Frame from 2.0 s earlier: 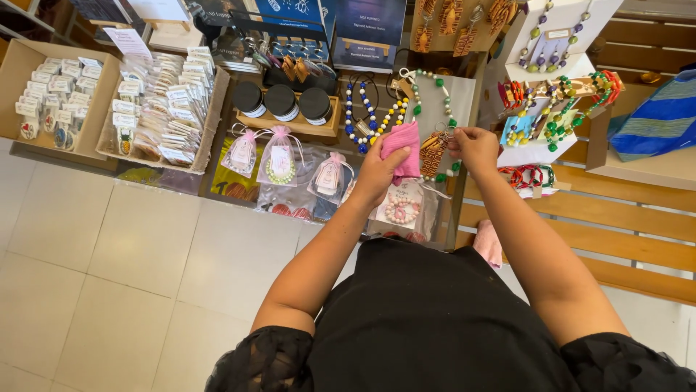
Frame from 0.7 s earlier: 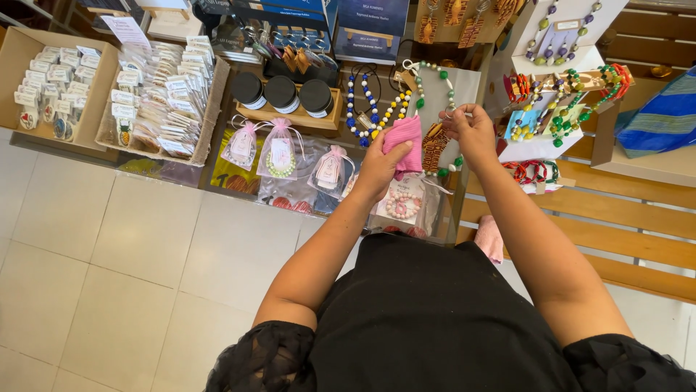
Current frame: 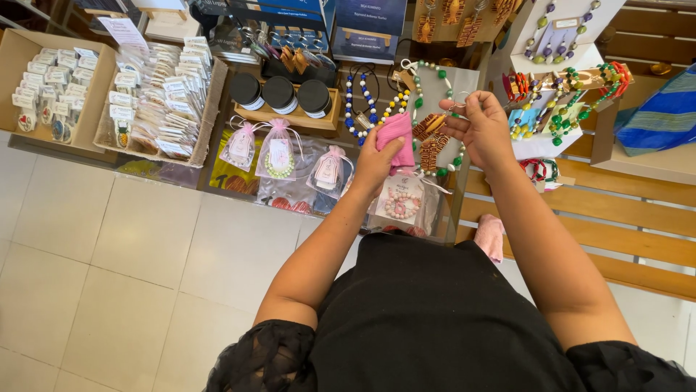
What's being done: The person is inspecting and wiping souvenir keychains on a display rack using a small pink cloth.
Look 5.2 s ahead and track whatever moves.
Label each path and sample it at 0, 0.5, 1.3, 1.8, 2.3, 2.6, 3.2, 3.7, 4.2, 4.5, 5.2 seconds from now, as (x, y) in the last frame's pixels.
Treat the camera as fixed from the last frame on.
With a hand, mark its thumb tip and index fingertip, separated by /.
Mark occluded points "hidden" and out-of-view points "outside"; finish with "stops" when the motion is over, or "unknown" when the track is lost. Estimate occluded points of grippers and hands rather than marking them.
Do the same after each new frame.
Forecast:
small pink cloth: (397, 139) (418, 141) (456, 130) (449, 145) (436, 126) (451, 147) (470, 128) (458, 127) (449, 154) (430, 157) (406, 142)
brown wooden keychain: (431, 125) (447, 138) (468, 139) (472, 131) (479, 136) (494, 138) (458, 163) (452, 166) (475, 135) (480, 140) (433, 146)
left hand: (401, 139)/(394, 125) (424, 137)/(417, 121) (443, 146)/(463, 119) (434, 163)/(456, 143) (423, 143)/(439, 118) (434, 160)/(454, 136) (453, 147)/(477, 122) (439, 149)/(460, 119) (432, 170)/(454, 152) (416, 166)/(437, 149) (394, 151)/(408, 126)
right hand: (473, 96)/(470, 99) (486, 97)/(479, 106) (495, 110)/(488, 115) (505, 107)/(500, 112) (525, 101)/(515, 103) (532, 99)/(523, 101) (474, 124)/(461, 116) (477, 120)/(458, 116) (505, 101)/(496, 103) (510, 98)/(498, 102) (470, 113)/(463, 121)

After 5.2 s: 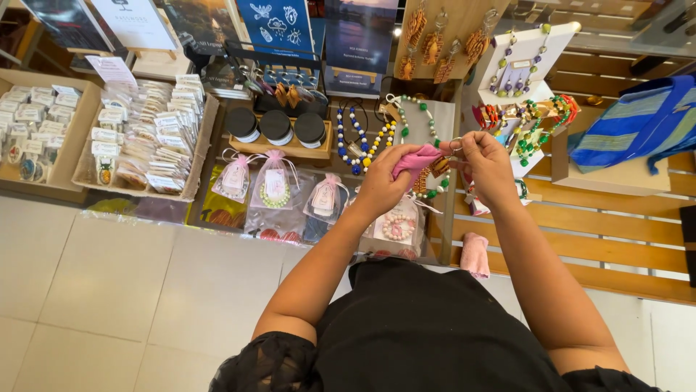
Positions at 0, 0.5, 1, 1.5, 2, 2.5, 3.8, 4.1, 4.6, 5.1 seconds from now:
small pink cloth: (418, 161) (401, 150) (440, 113) (453, 109) (449, 116) (422, 130) (398, 159) stops
brown wooden keychain: (442, 164) (437, 142) (449, 79) (443, 43) (448, 38) hidden (472, 48) stops
left hand: (407, 170)/(419, 147) (392, 158)/(401, 136) (435, 122)/(441, 99) (445, 119)/(453, 92) (442, 127)/(448, 101) (414, 139)/(422, 117) (391, 168)/(396, 147) (389, 170)/(393, 148) stops
right hand: (468, 136)/(463, 143) (468, 111)/(459, 117) (481, 34)/(473, 42) outside outside (465, 42)/(463, 40) (426, 145)/(430, 144) (428, 147)/(432, 147) (436, 140)/(439, 136) (436, 147)/(433, 143)

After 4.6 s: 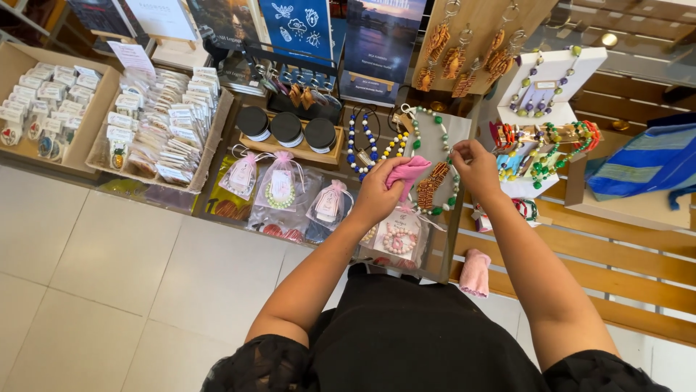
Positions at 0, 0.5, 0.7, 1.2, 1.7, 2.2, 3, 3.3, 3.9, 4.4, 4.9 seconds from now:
small pink cloth: (408, 172) (407, 171) (405, 170) (432, 172) (459, 177) (455, 172) (471, 188) (456, 194) (483, 163) (440, 173) (436, 178)
brown wooden keychain: (437, 174) (435, 172) (428, 174) (470, 180) (544, 199) (498, 210) (499, 194) (507, 190) (494, 197) (499, 191) (466, 196)
left hand: (399, 180)/(409, 160) (398, 177)/(408, 157) (397, 176)/(405, 155) (427, 176)/(433, 156) (452, 181)/(458, 160) (449, 177)/(454, 155) (453, 203)/(473, 182) (443, 202)/(461, 186) (466, 175)/(486, 153) (433, 183)/(443, 159) (428, 184)/(441, 160)
right hand: (452, 153)/(456, 149) (452, 161)/(449, 156) (456, 160)/(453, 153) (479, 155)/(477, 148) (540, 147)/(544, 138) (497, 162)/(478, 163) (517, 152)/(490, 149) (529, 151)/(503, 145) (502, 154)/(480, 151) (514, 143)/(489, 139) (497, 137)/(474, 137)

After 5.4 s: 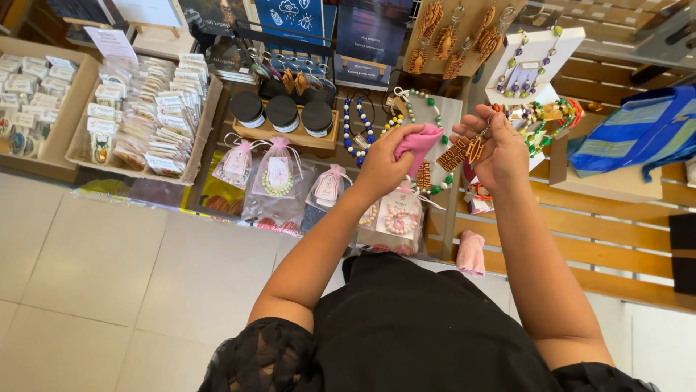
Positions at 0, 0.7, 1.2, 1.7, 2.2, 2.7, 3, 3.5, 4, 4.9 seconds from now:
small pink cloth: (419, 144) (447, 136) (465, 105) (471, 89) (470, 96) (467, 100) (465, 101) (458, 110) (456, 108) (437, 135)
brown wooden keychain: (462, 152) (449, 158) (480, 96) (493, 47) (495, 29) (489, 26) (489, 24) (488, 20) (492, 12) (492, 12)
left hand: (408, 151)/(422, 127) (435, 152)/(449, 126) (456, 117)/(468, 92) (460, 102)/(472, 76) (460, 106)/(472, 82) (457, 111)/(469, 87) (455, 111)/(467, 88) (448, 119)/(458, 97) (445, 118)/(457, 95) (427, 142)/(435, 122)
right hand: (502, 115)/(481, 110) (478, 115)/(459, 111) (497, 61)/(490, 58) (525, 0)/(514, 7) outside outside outside outside (508, 22)/(512, 15) (474, 53)/(474, 39)

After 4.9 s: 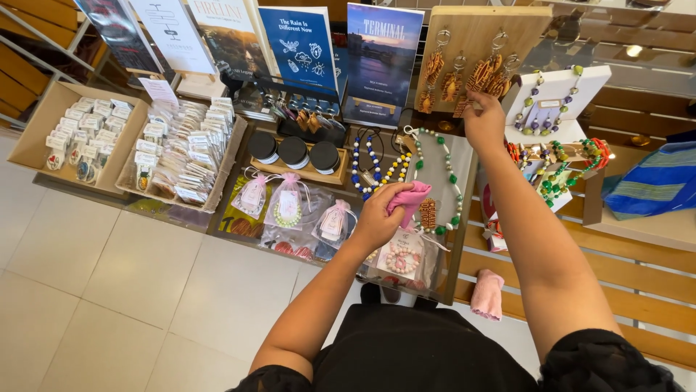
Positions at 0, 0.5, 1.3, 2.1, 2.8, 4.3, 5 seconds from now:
small pink cloth: (410, 199) (414, 200) (385, 204) (419, 233) (447, 233) (437, 224) (435, 237)
brown wooden keychain: (427, 215) (427, 215) (399, 226) (386, 222) (466, 233) (470, 290) (446, 313)
left hand: (399, 206)/(409, 186) (404, 207)/(416, 187) (376, 211)/(387, 191) (417, 226)/(423, 200) (447, 226)/(450, 211) (435, 218)/(437, 196) (446, 234)/(449, 212)
right hand: (468, 106)/(469, 93) (441, 176)/(438, 172) (417, 208)/(434, 212) (443, 198)/(440, 186) (494, 174)/(468, 175) (495, 184)/(487, 179) (493, 184)/(484, 179)

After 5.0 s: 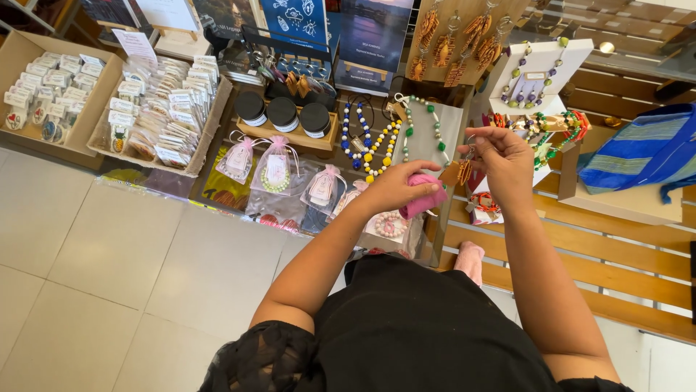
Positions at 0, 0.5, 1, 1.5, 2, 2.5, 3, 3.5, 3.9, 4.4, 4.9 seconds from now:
small pink cloth: (424, 194) (441, 206) (430, 190) (423, 158) (443, 159) (445, 142) (430, 136) (440, 155) (439, 168) (448, 129) (451, 174)
brown wooden keychain: (457, 172) (453, 167) (452, 160) (447, 170) (453, 168) (443, 174) (453, 159) (470, 153) (477, 152) (481, 156) (486, 160)
left hand: (435, 189)/(438, 169) (453, 200)/(450, 177) (441, 187)/(436, 174) (425, 156)/(433, 133) (456, 154)/(458, 147) (450, 150)/(451, 144) (433, 148)/(428, 107) (426, 170)/(436, 148) (425, 182)/(440, 163) (440, 141)/(445, 114) (448, 177)/(457, 158)
right hand: (481, 135)/(473, 131) (471, 146)/(472, 141) (473, 146)/(474, 141) (470, 149)/(469, 142) (464, 154)/(466, 142) (456, 163)/(454, 159) (480, 140)/(469, 139) (510, 128)/(496, 124) (495, 130)/(485, 125) (509, 123)/(498, 123) (516, 125)/(504, 125)

